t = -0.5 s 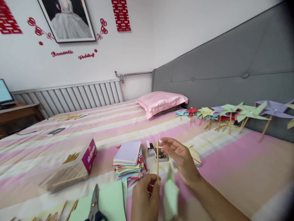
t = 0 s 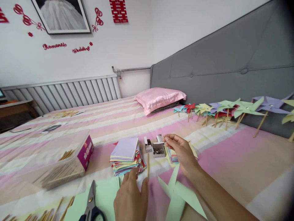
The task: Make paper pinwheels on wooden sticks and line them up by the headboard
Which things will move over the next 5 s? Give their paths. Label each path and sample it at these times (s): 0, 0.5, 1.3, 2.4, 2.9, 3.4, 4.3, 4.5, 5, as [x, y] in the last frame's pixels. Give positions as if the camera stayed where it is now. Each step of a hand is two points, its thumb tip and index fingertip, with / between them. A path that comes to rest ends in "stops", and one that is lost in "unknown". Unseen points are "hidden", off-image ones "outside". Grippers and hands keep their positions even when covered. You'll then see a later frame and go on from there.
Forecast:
light green paper pinwheel: [177, 195] [180, 190] [179, 198] [154, 173] [148, 169] stops
left hand: [144, 179]/[142, 172] [179, 210]/[172, 177] [152, 191]/[162, 178] [155, 172]/[159, 179] [147, 166]/[150, 160] [148, 167]/[150, 161] [148, 170]/[147, 167] [149, 171]/[147, 168] [147, 170]/[143, 170]
right hand: [165, 137]/[164, 137] [165, 137]/[164, 138] [164, 138]/[163, 139] [175, 130]/[171, 130] [150, 169]/[147, 159] [147, 172]/[145, 162] [148, 171]/[145, 165] [148, 172]/[146, 167] [146, 169]/[151, 151]

